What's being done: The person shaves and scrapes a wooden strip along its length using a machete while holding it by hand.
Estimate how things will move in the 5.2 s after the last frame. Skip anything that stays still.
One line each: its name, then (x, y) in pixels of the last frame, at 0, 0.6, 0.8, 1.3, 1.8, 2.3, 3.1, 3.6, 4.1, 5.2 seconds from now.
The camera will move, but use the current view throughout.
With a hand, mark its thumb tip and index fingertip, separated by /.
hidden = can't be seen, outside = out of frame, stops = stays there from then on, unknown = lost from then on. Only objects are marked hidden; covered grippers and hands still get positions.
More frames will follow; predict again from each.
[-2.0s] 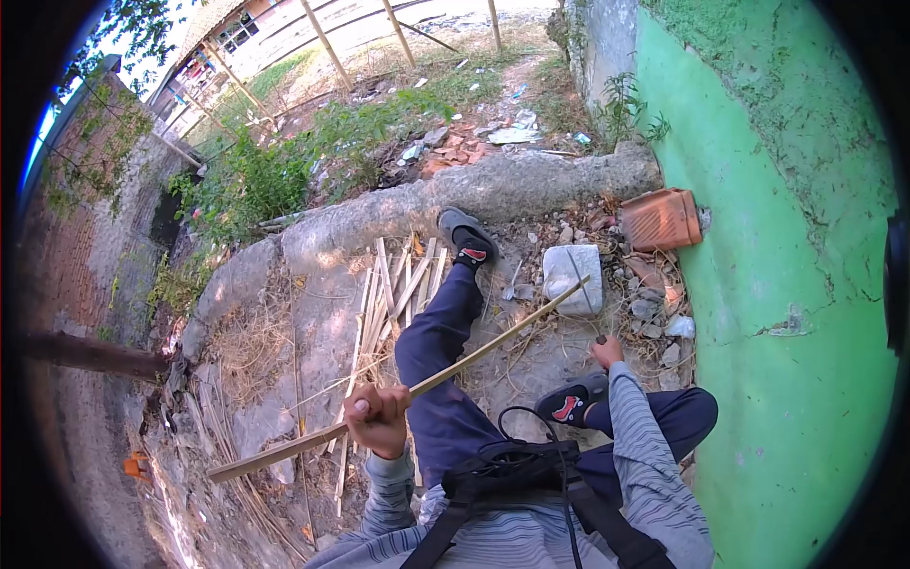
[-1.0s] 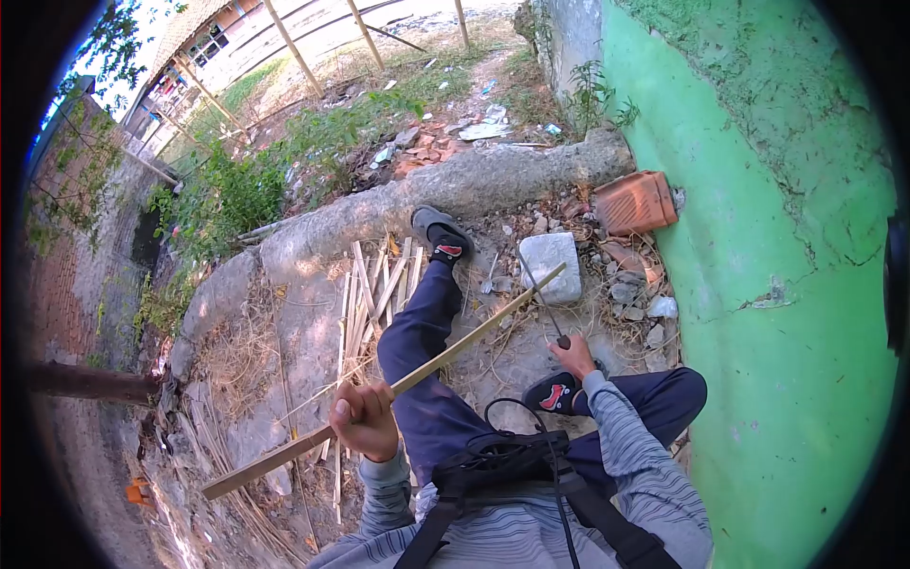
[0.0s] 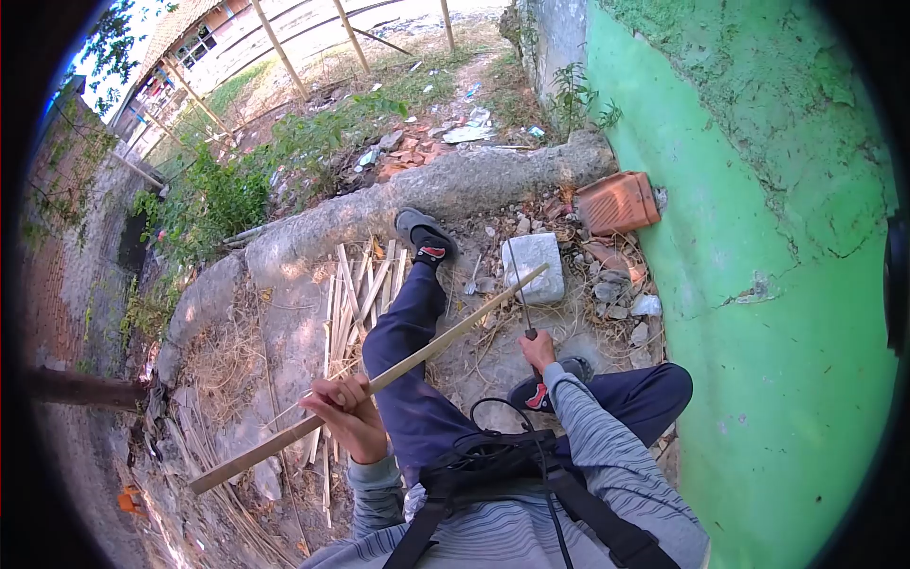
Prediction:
long wooden strip: (381, 380) (384, 378) (386, 384) (392, 394) (382, 385) (382, 395) (388, 401) (383, 404) (384, 400) (391, 399)
machete: (520, 289) (516, 312) (516, 311) (522, 312) (473, 297) (471, 303) (467, 303) (481, 295) (481, 296) (511, 294)
left hand: (298, 403)/(336, 405) (315, 446)/(378, 410) (311, 434)/(362, 417) (356, 434)/(357, 432) (349, 429)/(344, 426) (353, 435)/(350, 430) (361, 444)/(357, 439) stops
right hand: (519, 338)/(525, 344) (514, 352)/(524, 361) (519, 351)/(528, 354) (526, 355)/(533, 358) (505, 360)/(514, 361) (505, 360)/(513, 361) (506, 359)/(513, 359) (512, 350)/(520, 350) (518, 345)/(525, 345) (535, 340)/(539, 340)

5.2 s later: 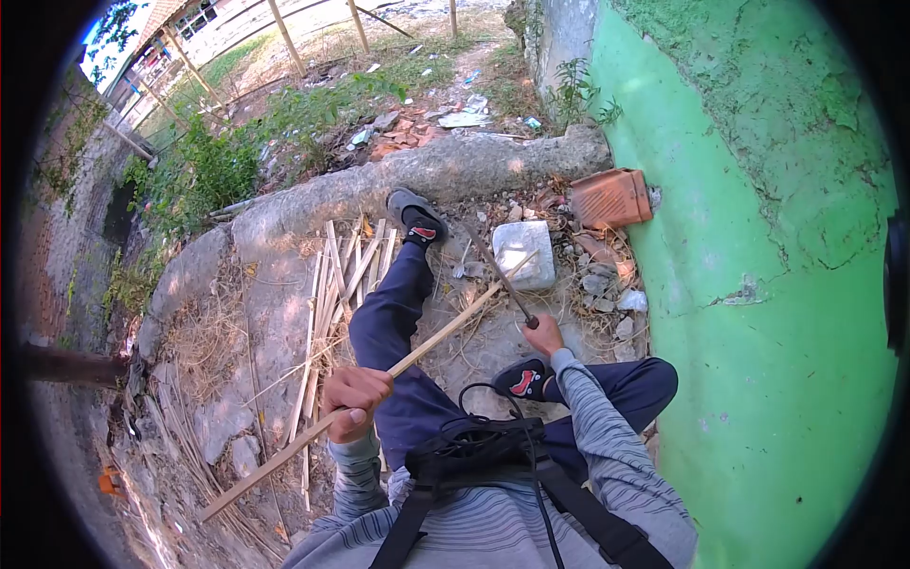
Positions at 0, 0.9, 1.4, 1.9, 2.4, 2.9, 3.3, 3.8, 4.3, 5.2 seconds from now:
long wooden strip: (388, 376) (392, 379) (407, 368) (411, 357) (415, 359) (424, 347) (428, 356) (451, 371) stops
machete: (503, 279) (513, 264) (522, 259) (488, 264) (517, 261) (527, 247) (528, 249) (530, 250) (531, 252) (528, 273)
left hand: (360, 418)/(349, 413) (371, 426)/(360, 418) (383, 421)/(366, 413) (383, 416)/(366, 406) (388, 417)/(367, 407) (403, 407)/(368, 408) (417, 417)/(374, 414) (456, 443)/(406, 438) unknown
right hand: (524, 326)/(528, 326) (523, 307)/(531, 309) (529, 299)/(534, 301) (521, 309)/(527, 310) (526, 301)/(532, 304) (532, 290)/(536, 295) (528, 292)/(534, 299) (526, 292)/(533, 301) (526, 293)/(532, 300) (528, 318)/(534, 322)

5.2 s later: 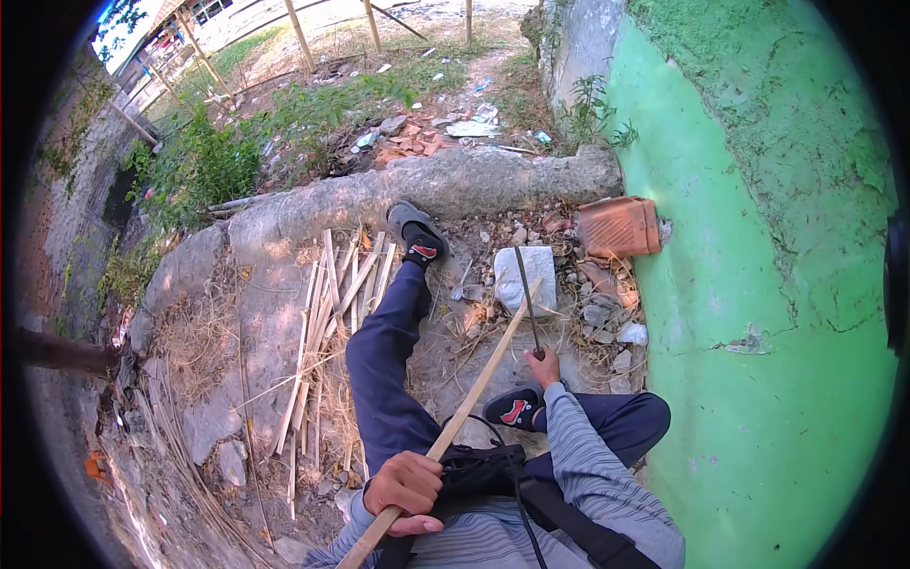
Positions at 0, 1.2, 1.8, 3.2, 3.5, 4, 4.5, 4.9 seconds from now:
long wooden strip: (445, 438) (445, 436) (444, 439) (399, 458) (411, 465) (414, 466) (410, 460) (424, 465)
machete: (529, 304) (537, 310) (534, 310) (537, 314) (528, 321) (498, 314) (514, 308) (522, 307)
left hand: (446, 519)/(398, 504) (433, 533)/(401, 504) (440, 531)/(399, 504) (374, 476)/(376, 481) (398, 495)/(388, 489) (372, 492)/(397, 501) (359, 485)/(387, 496) (379, 500)/(396, 504)
right hand: (526, 351)/(532, 356) (525, 361)/(530, 362) (518, 365)/(524, 367) (531, 366)/(544, 369) (532, 377)/(541, 380) (513, 371)/(521, 371) (525, 363)/(531, 364) (528, 355)/(534, 357)

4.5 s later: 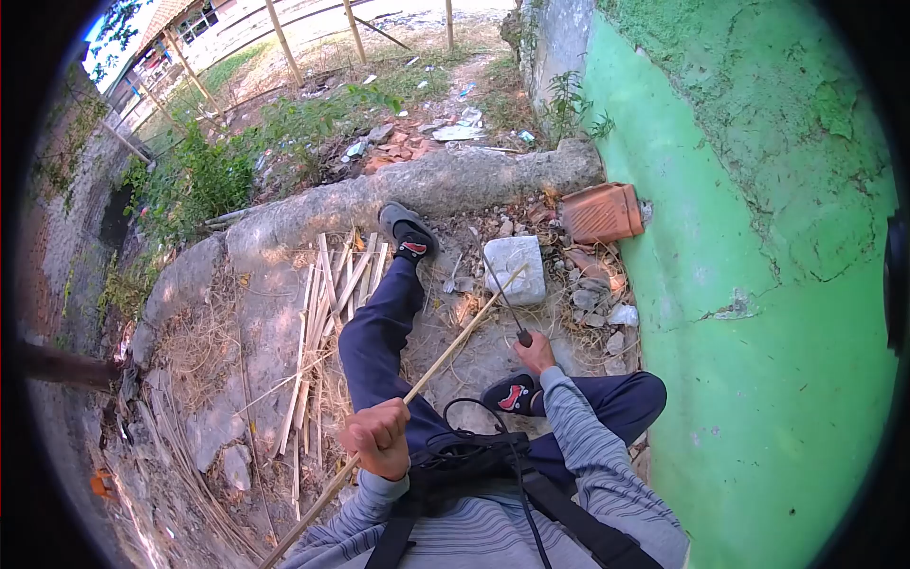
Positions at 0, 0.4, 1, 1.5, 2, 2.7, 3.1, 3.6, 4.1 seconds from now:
long wooden strip: (398, 408) (411, 412) (418, 396) (405, 368) (409, 339) (405, 330) (396, 338) (397, 344) (401, 344)
machete: (500, 289) (509, 288) (511, 283) (513, 275) (522, 270) (526, 279) (523, 286) (536, 299) (533, 290)
left hand: (349, 430)/(377, 451) (367, 443)/(387, 459) (387, 445)/(387, 455) (386, 436)/(357, 425) (375, 408)/(359, 412) (367, 388)/(348, 400) (360, 390)/(342, 399) (365, 395)/(345, 407) (369, 395)/(347, 406)
right hand: (515, 342)/(521, 343) (518, 334)/(524, 337) (523, 326)/(529, 328) (523, 316)/(529, 319) (524, 310)/(530, 315) (528, 326)/(532, 332) (527, 332)/(532, 335) stops

